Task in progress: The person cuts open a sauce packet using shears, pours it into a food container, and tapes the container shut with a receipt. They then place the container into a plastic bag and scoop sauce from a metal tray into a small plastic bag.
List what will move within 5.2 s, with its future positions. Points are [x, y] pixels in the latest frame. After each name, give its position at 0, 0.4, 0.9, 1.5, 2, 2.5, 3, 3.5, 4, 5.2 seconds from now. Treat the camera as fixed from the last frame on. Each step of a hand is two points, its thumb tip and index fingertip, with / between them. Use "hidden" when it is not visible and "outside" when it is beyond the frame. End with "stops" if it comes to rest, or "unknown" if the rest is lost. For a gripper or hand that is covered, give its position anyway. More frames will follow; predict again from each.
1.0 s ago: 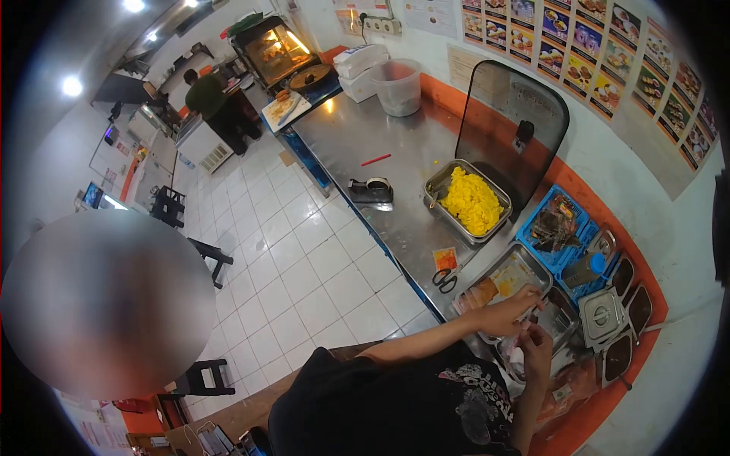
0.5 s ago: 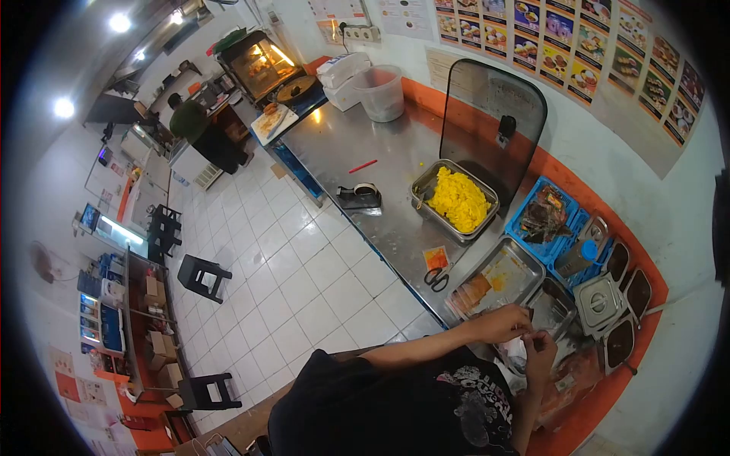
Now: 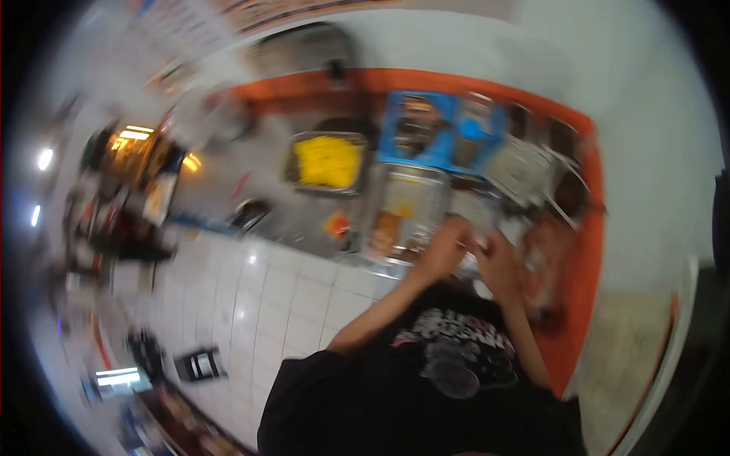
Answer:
small clear plastic bag: [473, 244] [523, 248] [495, 242] [488, 226] [513, 205] [575, 162] [590, 174] [591, 172] [592, 176] [582, 173]
long-handled sauce ladle: [564, 154] [564, 154] [601, 207] [595, 199] [593, 211] [626, 193] [635, 187] [640, 187] [647, 192] [630, 203]
left hand: [470, 245]/[469, 237] [513, 265]/[524, 245] [507, 252]/[513, 228] [501, 236]/[507, 208] [523, 217]/[530, 194] [576, 176]/[582, 153] [594, 190]/[597, 173] [599, 188]/[601, 172] [597, 191]/[601, 170] [583, 181]/[591, 157]
right hand: [478, 248]/[486, 246] [518, 251]/[521, 248] [595, 203]/[590, 207] [585, 207]/[582, 206] [588, 232]/[585, 230] [619, 229]/[615, 225] [630, 225]/[626, 221] [636, 225]/[632, 221] [639, 227]/[636, 221] [622, 232]/[618, 227]

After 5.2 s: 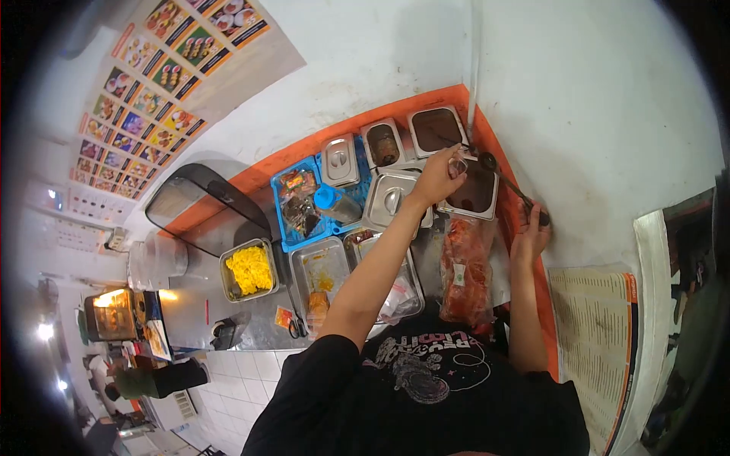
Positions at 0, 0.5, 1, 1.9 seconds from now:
small clear plastic bag: [457, 169] [442, 227] [381, 282] [292, 353]
left hand: [463, 176]/[460, 144] [436, 231]/[434, 163] [359, 275]/[351, 240] [284, 371]/[278, 360]
right hand: [536, 205]/[529, 200] [456, 215]/[453, 200] [400, 264]/[402, 258] [310, 351]/[314, 349]

